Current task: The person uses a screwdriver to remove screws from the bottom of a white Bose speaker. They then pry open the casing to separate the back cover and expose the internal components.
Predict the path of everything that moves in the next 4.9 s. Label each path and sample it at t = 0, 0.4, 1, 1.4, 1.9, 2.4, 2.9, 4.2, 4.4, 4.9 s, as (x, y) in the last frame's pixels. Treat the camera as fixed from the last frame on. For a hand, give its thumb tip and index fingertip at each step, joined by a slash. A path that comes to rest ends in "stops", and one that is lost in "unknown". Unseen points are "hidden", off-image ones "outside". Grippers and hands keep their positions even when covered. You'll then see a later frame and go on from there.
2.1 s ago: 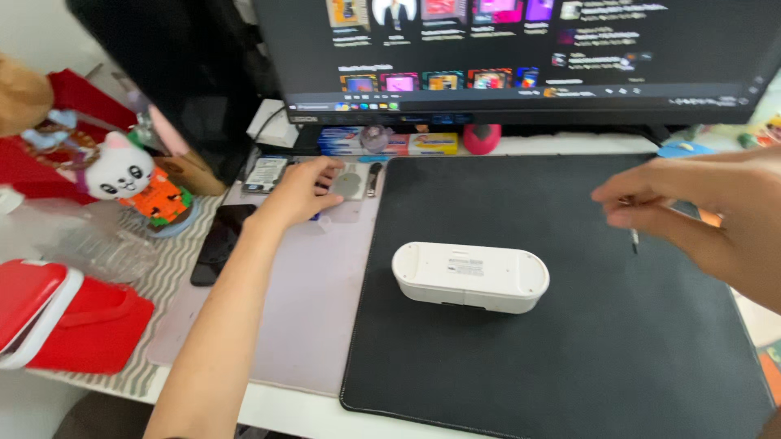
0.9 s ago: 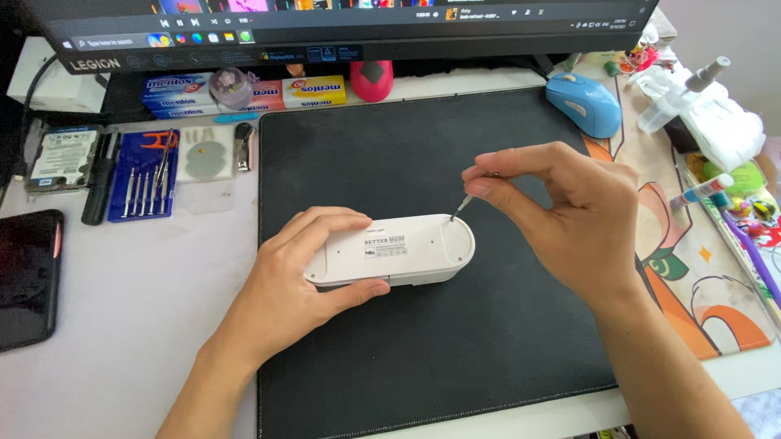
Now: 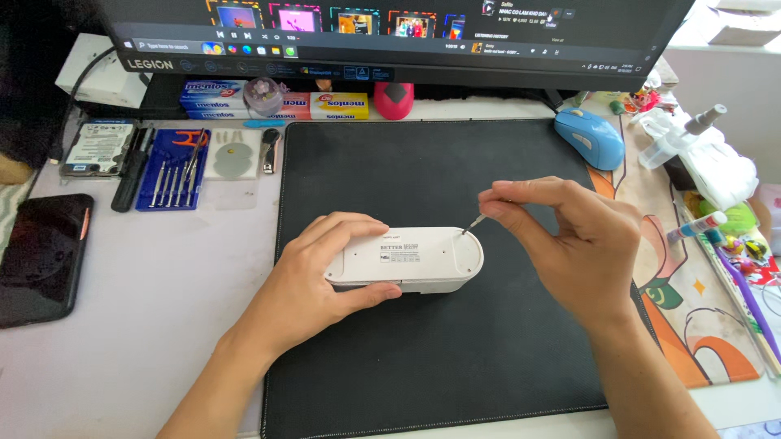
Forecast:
small silver precision screwdriver: (482, 216) (485, 216) (488, 218) (487, 220) (487, 217) (482, 210) (489, 203) (489, 204) (491, 204) (501, 210)
left hand: (396, 291)/(385, 236) (397, 291)/(388, 235) (399, 291)/(390, 234) (398, 291)/(390, 235) (398, 291)/(389, 232) (399, 289)/(390, 233) (398, 291)/(390, 233) (398, 288)/(390, 233) (406, 296)/(397, 232) (463, 243)/(471, 233)
right hand: (486, 204)/(500, 187) (489, 205)/(502, 190) (492, 206)/(502, 191) (488, 210)/(499, 198) (487, 207)/(499, 192) (479, 199)/(488, 180) (470, 216)/(502, 167) (472, 210)/(493, 167) (490, 198)/(502, 166) (495, 208)/(495, 171)

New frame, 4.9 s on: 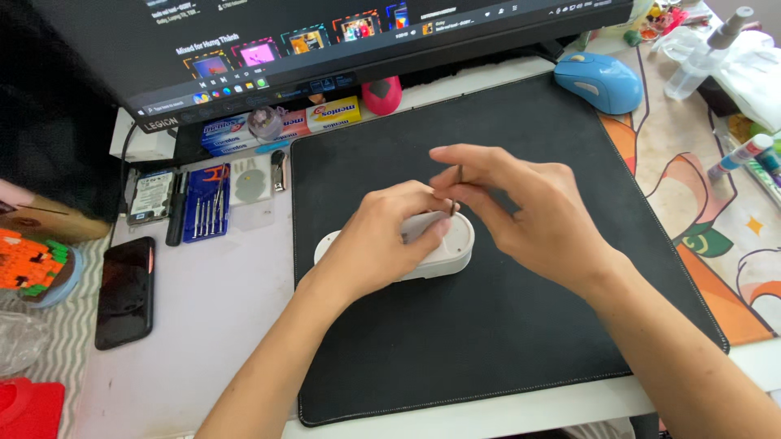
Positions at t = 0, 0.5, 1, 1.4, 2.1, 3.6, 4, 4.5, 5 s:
small silver precision screwdriver: (456, 188) (465, 190) (483, 160) (499, 150) (505, 148) (455, 229) stops
left hand: (444, 224)/(453, 212) (451, 221)/(460, 215) (447, 203)/(452, 209) (454, 215)/(450, 218) (390, 181)/(367, 177) (436, 271)/(427, 219) (434, 273)/(426, 222) (436, 274)/(428, 223) (453, 246)/(459, 223)
right hand: (453, 186)/(439, 152) (468, 176)/(449, 148) (485, 163)/(488, 116) (503, 145)/(521, 102) (511, 128)/(537, 91) (454, 228)/(463, 197) (454, 230)/(466, 202) (450, 225)/(472, 206) (447, 228)/(467, 212)

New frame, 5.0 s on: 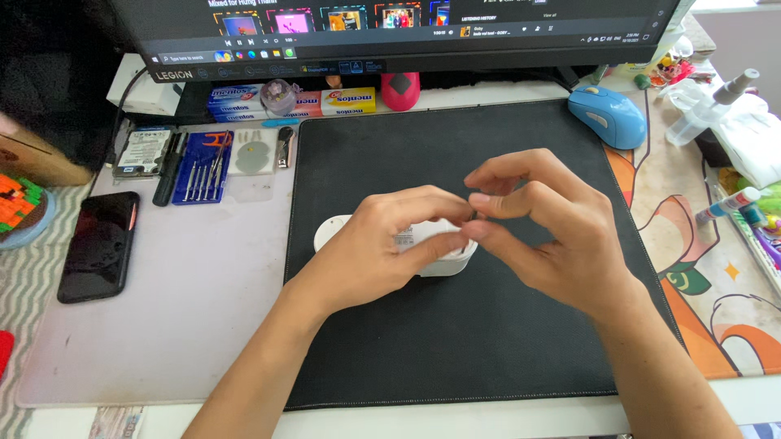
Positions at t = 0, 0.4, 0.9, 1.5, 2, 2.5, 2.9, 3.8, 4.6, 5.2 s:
small silver precision screwdriver: (471, 228) (473, 234) (479, 232) (480, 229) (472, 232) (479, 233) (491, 217) (522, 193) (495, 201) (352, 211)
left hand: (469, 244)/(476, 223) (491, 228)/(504, 220) (487, 230)/(508, 226) (486, 235)/(493, 239) (465, 263)/(467, 255) (462, 257)/(465, 259) (467, 247)/(460, 261) (441, 226)/(443, 245) (247, 188)/(243, 188) (317, 259)/(326, 213)
right hand: (465, 225)/(489, 213) (482, 210)/(501, 225) (484, 208)/(500, 225) (470, 224)/(492, 222) (474, 229)/(484, 213) (487, 231)/(471, 212) (501, 214)/(487, 193) (536, 186)/(528, 160) (501, 196)/(498, 164) (360, 203)/(363, 179)

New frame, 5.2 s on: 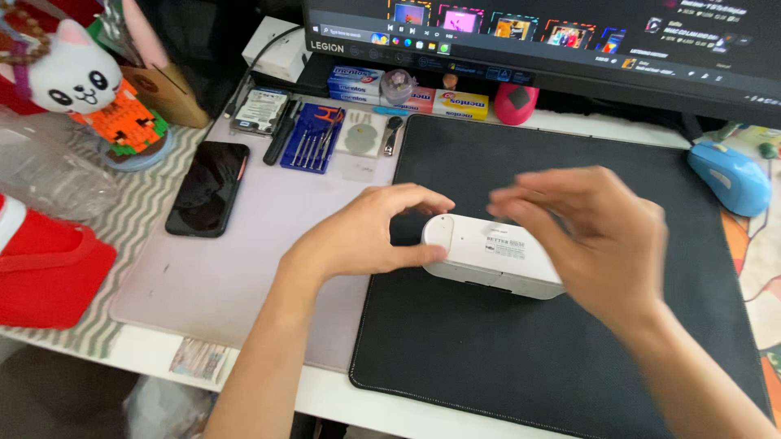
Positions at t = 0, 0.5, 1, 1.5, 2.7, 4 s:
small silver precision screwdriver: (503, 215) (450, 194) (451, 196) (450, 191) stops
left hand: (436, 252)/(450, 209) (437, 264)/(446, 214) (439, 265)/(447, 219) (445, 259)/(458, 203) (466, 188)/(469, 182) (453, 212)/(466, 179)
right hand: (513, 209)/(526, 187) (454, 188)/(462, 166) (457, 188)/(464, 167) (444, 191)/(457, 169) (461, 172)/(449, 164) (444, 191)/(453, 165)

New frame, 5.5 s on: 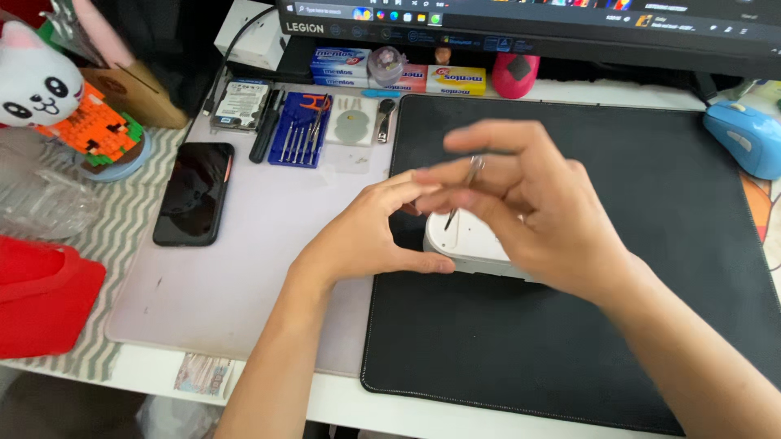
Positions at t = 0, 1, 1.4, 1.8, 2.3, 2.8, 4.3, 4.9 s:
small silver precision screwdriver: (464, 191) (450, 227) (449, 229) (448, 226) (450, 226) (446, 225) (452, 229) (463, 227)
left hand: (452, 269)/(454, 201) (449, 263)/(454, 217) (449, 264)/(454, 215) (448, 264)/(450, 219) (445, 264)/(453, 212) (449, 263)/(458, 206) (448, 262)/(444, 244) (449, 252)/(448, 248)
right hand: (459, 187)/(459, 136) (444, 221)/(447, 204) (442, 225)/(445, 208) (439, 229)/(462, 195) (445, 221)/(466, 211) (450, 228)/(458, 211) (439, 229)/(461, 205) (457, 217)/(461, 212)

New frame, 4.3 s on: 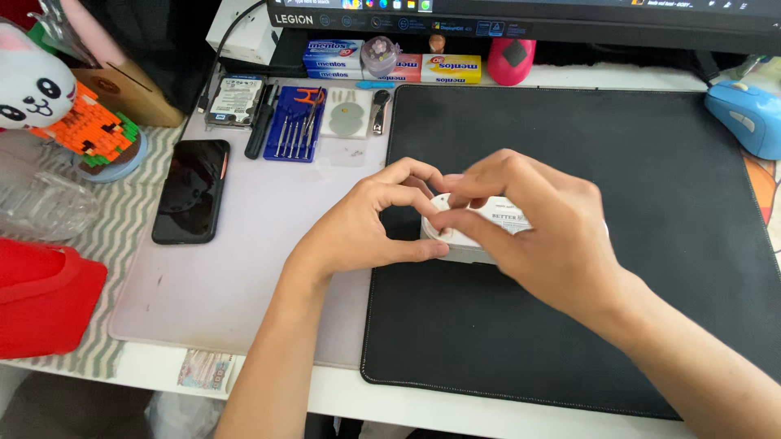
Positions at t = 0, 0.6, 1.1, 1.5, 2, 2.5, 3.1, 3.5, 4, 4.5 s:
small silver precision screwdriver: (447, 217) (457, 214) (512, 154) (471, 167) (465, 170) (453, 173) stops
left hand: (445, 251)/(440, 233) (446, 241)/(445, 237) (449, 230)/(441, 237) (445, 230)/(436, 231) (440, 231)/(428, 241) (354, 186)/(343, 184) (341, 135)/(335, 142) (344, 144)/(345, 152) (454, 244)/(445, 208) (453, 246)/(447, 196)
right hand: (434, 218)/(455, 192) (450, 204)/(454, 199) (515, 144)/(509, 110) (472, 157)/(474, 141) (465, 157)/(468, 140) (442, 170)/(437, 146) (445, 176)/(432, 133) (455, 164)/(437, 140) (433, 182)/(423, 145) (442, 178)/(426, 134)

